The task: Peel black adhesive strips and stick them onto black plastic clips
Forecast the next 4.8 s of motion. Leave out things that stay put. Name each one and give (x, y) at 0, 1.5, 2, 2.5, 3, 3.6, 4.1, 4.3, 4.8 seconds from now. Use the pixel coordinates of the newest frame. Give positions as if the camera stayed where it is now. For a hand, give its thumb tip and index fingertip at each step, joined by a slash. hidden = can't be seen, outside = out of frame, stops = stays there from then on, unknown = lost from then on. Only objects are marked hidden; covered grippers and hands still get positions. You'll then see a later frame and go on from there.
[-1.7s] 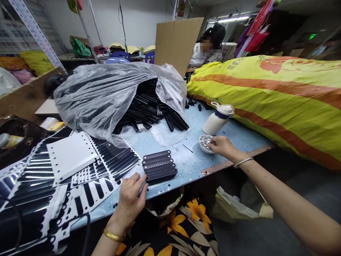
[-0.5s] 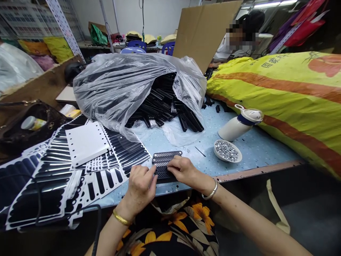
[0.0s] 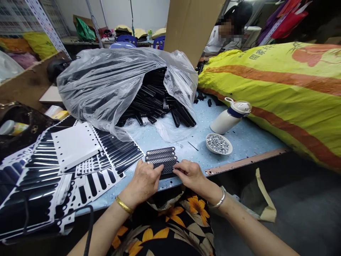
left hand: (158, 171)/(164, 167) (135, 176)/(150, 168) (132, 176)/(149, 168) (140, 173)/(151, 169) (152, 177)/(148, 172) stops
right hand: (175, 169)/(172, 169) (189, 172)/(174, 162) (190, 173)/(175, 162) (187, 173)/(174, 166) (187, 181)/(172, 168) (194, 182)/(178, 168) (193, 170)/(183, 166) (212, 152)/(211, 155) (221, 145)/(219, 149)

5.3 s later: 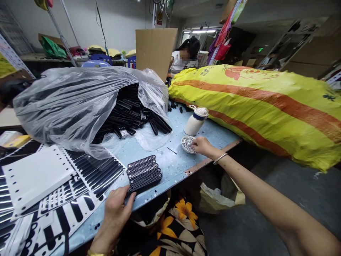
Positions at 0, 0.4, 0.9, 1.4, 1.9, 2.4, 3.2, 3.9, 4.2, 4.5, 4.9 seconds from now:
left hand: (132, 190)/(131, 187) (134, 190)/(131, 186) (135, 192)/(134, 184) (135, 191)/(145, 181) (136, 191)/(145, 181) (135, 192)/(144, 180) (116, 200)/(131, 185) (118, 202)/(131, 186) (127, 190)/(131, 189) (127, 189)/(132, 189) (125, 194)/(130, 186)
right hand: (191, 146)/(194, 150) (179, 151)/(177, 151) (142, 183)/(142, 183) (164, 178)/(159, 177) (167, 179)/(158, 175) (165, 183)/(155, 175) stops

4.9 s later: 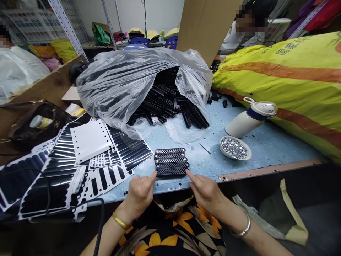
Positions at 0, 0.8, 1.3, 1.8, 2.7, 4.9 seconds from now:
left hand: (151, 178)/(157, 172) (151, 177)/(155, 166) (151, 163)/(158, 161) (150, 159)/(155, 152) (151, 160)/(157, 154) (101, 155)/(100, 148)
right hand: (192, 181)/(185, 168) (194, 177)/(185, 169) (192, 165)/(185, 168) (189, 154)/(182, 151) (187, 155)/(183, 158) unknown

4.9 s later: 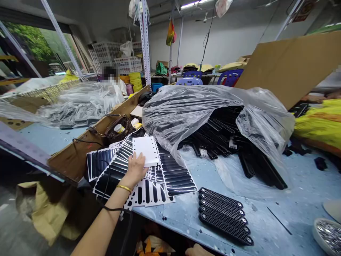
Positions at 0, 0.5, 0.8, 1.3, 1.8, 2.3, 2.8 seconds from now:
white sheet of black adhesive strips: (145, 151) (146, 150) (141, 145) (161, 179) (160, 171) (154, 203) (158, 171)
left hand: (148, 169)/(149, 162) (149, 166)/(148, 159) (139, 147)/(137, 155) (138, 162)/(139, 163) (135, 171)/(145, 172) (132, 170)/(139, 168) (122, 179)/(119, 167)

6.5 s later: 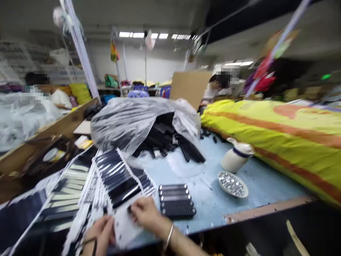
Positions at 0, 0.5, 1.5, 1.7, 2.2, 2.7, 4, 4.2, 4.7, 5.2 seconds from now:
black adhesive strip: hidden (172, 212) (172, 240) (179, 237) (180, 237) (183, 238) (186, 211) (183, 211) (178, 215) (175, 215)
left hand: (118, 209)/(114, 220) (100, 222)/(100, 219) (158, 231)/(159, 241) (166, 229)/(164, 242) (171, 225)/(170, 237) (177, 229)/(173, 247) (163, 219)/(162, 211) (163, 218)/(163, 215) stops
right hand: (133, 206)/(133, 214) (187, 214)/(186, 215) (191, 245)/(186, 242) (202, 238)/(194, 228) (196, 244)/(186, 230) (197, 239)/(191, 238) (197, 212)/(194, 211) (196, 212)/(192, 212) (192, 216)/(188, 214) (189, 215)/(184, 213)

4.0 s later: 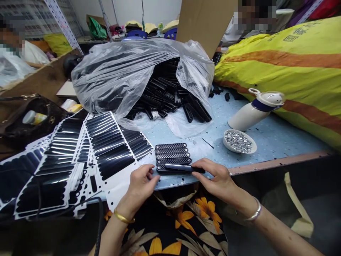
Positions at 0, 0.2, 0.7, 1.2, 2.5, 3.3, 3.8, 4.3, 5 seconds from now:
black adhesive strip: (182, 168) (180, 169) (173, 172) stops
right hand: (195, 169)/(191, 168) (193, 169)/(189, 169) (189, 173)/(184, 171) (185, 172)/(180, 170) (186, 172)/(180, 174) (184, 170)/(180, 169) (184, 172)/(179, 170) (186, 174)/(179, 172) (188, 177)/(179, 171)

